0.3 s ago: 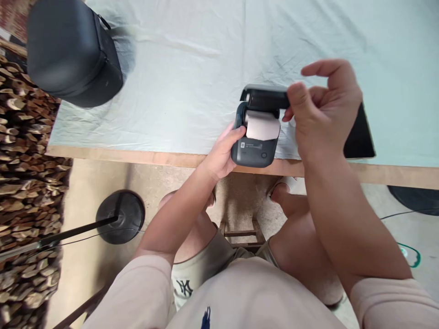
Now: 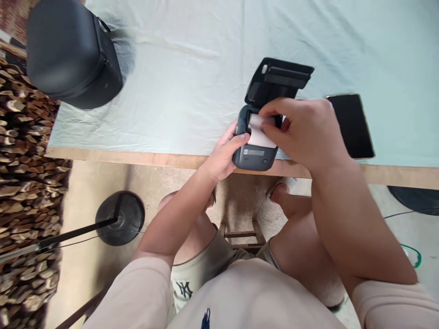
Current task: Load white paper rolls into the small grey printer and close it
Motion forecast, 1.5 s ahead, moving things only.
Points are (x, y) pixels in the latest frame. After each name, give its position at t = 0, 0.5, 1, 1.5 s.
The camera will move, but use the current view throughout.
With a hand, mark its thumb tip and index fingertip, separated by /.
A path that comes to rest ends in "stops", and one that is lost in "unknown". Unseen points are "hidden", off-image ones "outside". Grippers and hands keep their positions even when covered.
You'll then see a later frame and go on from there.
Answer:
small grey printer: (259, 135) (258, 137) (243, 125) (245, 126)
white paper roll with wide black core: (261, 129) (263, 139) (270, 132) (276, 125)
left hand: (253, 125)/(253, 124) (252, 124)/(255, 124) (226, 110)/(244, 110) (227, 111)/(244, 115)
right hand: (263, 124)/(262, 119) (264, 138)/(265, 121) unknown

